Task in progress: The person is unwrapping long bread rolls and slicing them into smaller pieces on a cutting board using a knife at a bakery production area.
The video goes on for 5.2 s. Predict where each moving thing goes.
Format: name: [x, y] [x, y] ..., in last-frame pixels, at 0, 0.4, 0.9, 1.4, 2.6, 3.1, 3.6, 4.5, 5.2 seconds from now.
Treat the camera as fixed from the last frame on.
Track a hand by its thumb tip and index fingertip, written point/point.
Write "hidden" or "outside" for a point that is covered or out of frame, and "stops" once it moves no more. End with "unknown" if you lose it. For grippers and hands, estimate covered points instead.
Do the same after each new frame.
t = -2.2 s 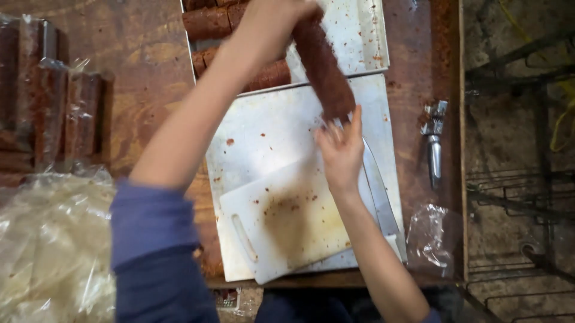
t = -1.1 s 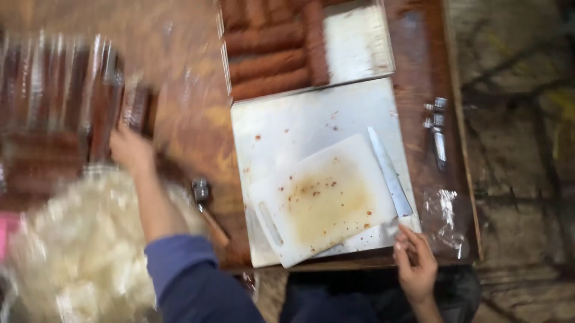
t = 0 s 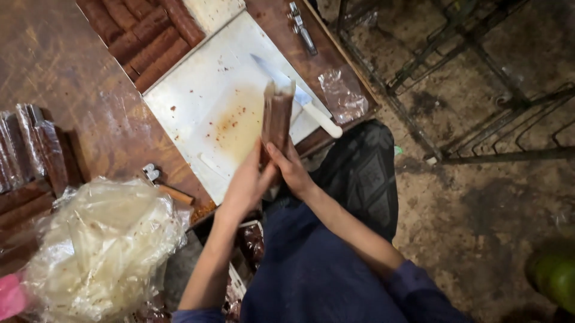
long brown bread roll: [277, 124] [279, 151] [253, 151] [229, 148] [238, 125] [236, 122] [236, 121] [231, 118] [236, 120]
white-handled knife: [304, 100] [304, 100] [304, 100] [304, 100] [302, 111] [295, 125] [299, 134] [256, 112] [283, 134]
clear plastic wrapper: [278, 115] [267, 147] [66, 207] [108, 261] [113, 246] [113, 246] hidden hidden hidden
left hand: [279, 160]/[265, 133] [244, 148]/[249, 145] outside [79, 302]/[64, 308] [261, 117]/[254, 107] [263, 117]/[255, 106] [259, 113]/[252, 108] [254, 126]/[249, 115] [254, 131]/[246, 122]
right hand: [269, 147]/[273, 125] [270, 150]/[263, 145] [252, 164]/[251, 158] [251, 156]/[233, 139] [302, 134]/[294, 113] [296, 144]/[282, 123] [301, 151]/[287, 128] [258, 129]/[243, 111] [289, 158]/[275, 138]

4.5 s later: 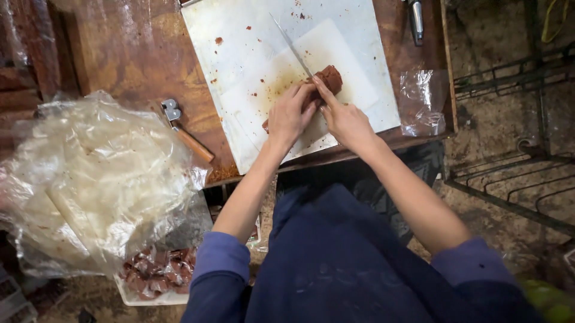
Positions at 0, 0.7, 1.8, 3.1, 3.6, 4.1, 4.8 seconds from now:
white-handled knife: [306, 72] [334, 120] [332, 126] [321, 134] [289, 97] [332, 151] [285, 103]
left hand: [317, 106]/[318, 90] [315, 111]/[309, 96] [308, 119]/[306, 99] [302, 122]/[296, 104] [302, 121]/[297, 106] [301, 130]/[294, 109] [295, 126]/[289, 112]
right hand: [324, 115]/[316, 85] [354, 167]/[346, 138] [354, 177]/[347, 144] [348, 182]/[338, 150] [308, 136]/[299, 105] [355, 196]/[346, 167] [304, 146]/[296, 117]

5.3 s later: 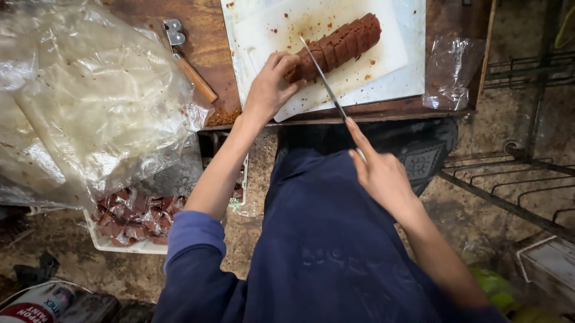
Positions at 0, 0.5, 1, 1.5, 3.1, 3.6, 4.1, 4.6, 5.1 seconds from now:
long brown bread roll: [332, 50] [333, 49] [334, 51] [333, 48] [332, 49] outside outside stops
white-handled knife: [334, 100] [294, 51] [331, 106] [306, 85] [401, 8] stops
left hand: [305, 85]/[302, 64] [303, 83]/[301, 63] [304, 87]/[293, 60] [298, 86]/[292, 66] [316, 78]/[303, 44] unknown
right hand: [352, 156]/[351, 122] [307, 99]/[299, 62] [346, 158]/[339, 123] [318, 123]/[309, 91] [351, 67]/[357, 18] outside [390, 30]/[398, 5] [406, 101]/[416, 82] [404, 128]/[407, 112]

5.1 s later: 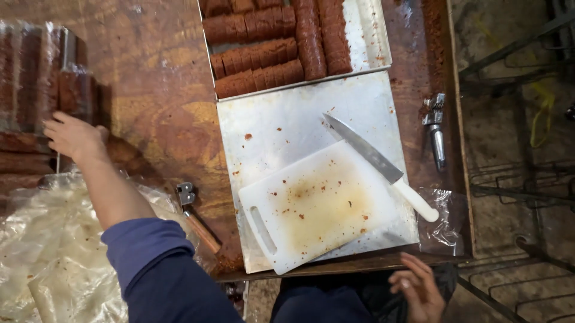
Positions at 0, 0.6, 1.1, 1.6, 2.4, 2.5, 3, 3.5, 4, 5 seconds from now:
long brown bread roll: [76, 109] [298, 119] [404, 290] [369, 260] [358, 248] [338, 252] [336, 230] [328, 219] [335, 211] [338, 217]
white-handled knife: [384, 168] [384, 168] [384, 168] [384, 168] [384, 168] [384, 168] [386, 167] [387, 183] [430, 243] [384, 236]
clear plastic wrapper: [76, 102] [298, 103] [387, 256] [343, 272] [74, 258] [85, 266] stops
left hand: [102, 132]/[54, 117] [285, 163]/[265, 120] [393, 272]/[389, 246] [331, 255]/[341, 259] outside [55, 280]/outside [335, 244]/[330, 199] [339, 229]/[332, 189] [347, 219]/[340, 186] [358, 213]/[363, 198]
right hand: [406, 282]/[407, 263] [379, 255]/[374, 233] [403, 269]/[395, 242] [390, 243]/[362, 227] [354, 260]/[347, 218] [335, 266]/[325, 212] [386, 208]/[394, 177] [403, 225]/[408, 195] [432, 291]/[431, 282] [400, 288]/[395, 257]

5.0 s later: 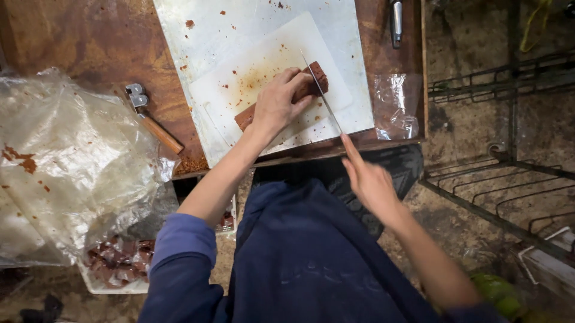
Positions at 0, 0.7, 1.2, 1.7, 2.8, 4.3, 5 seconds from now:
white-handled knife: [332, 117] [330, 116] [320, 117] [318, 125] [306, 121] [305, 138] [267, 94]
left hand: [310, 100]/[312, 82] [303, 100]/[303, 74] [301, 101]/[298, 83] [302, 96]/[298, 80] [291, 99]/[287, 84] [278, 119]/[272, 94] [276, 115]/[272, 100]
right hand: [345, 162]/[341, 134] [344, 160]/[341, 128] [335, 163]/[333, 132] [333, 171]/[330, 141] [318, 160]/[317, 130] [324, 181]/[320, 150] [286, 142]/[279, 112]

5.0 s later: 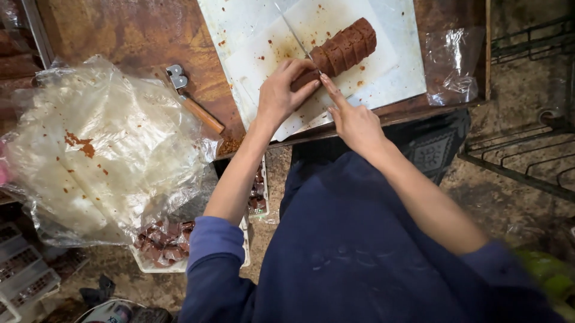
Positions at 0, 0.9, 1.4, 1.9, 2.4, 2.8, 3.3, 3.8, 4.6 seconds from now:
white-handled knife: [311, 59] [332, 107] [304, 68] [330, 107] [328, 115] [291, 68] [328, 115] [322, 122] [315, 116]
left hand: [319, 82]/[314, 67] [310, 93]/[305, 75] [311, 91]/[307, 72] [312, 97]/[305, 70] [304, 101]/[299, 83] [302, 96]/[297, 79] [299, 104]/[290, 81] [300, 102]/[288, 84] [293, 100]/[279, 85]
right hand: [328, 112]/[322, 80] [355, 158]/[350, 124] [327, 119]/[318, 88] [349, 153]/[342, 123] [352, 166]/[345, 132] [311, 121]/[302, 88] [349, 165]/[338, 131] [351, 173]/[340, 140] [337, 160]/[324, 132]

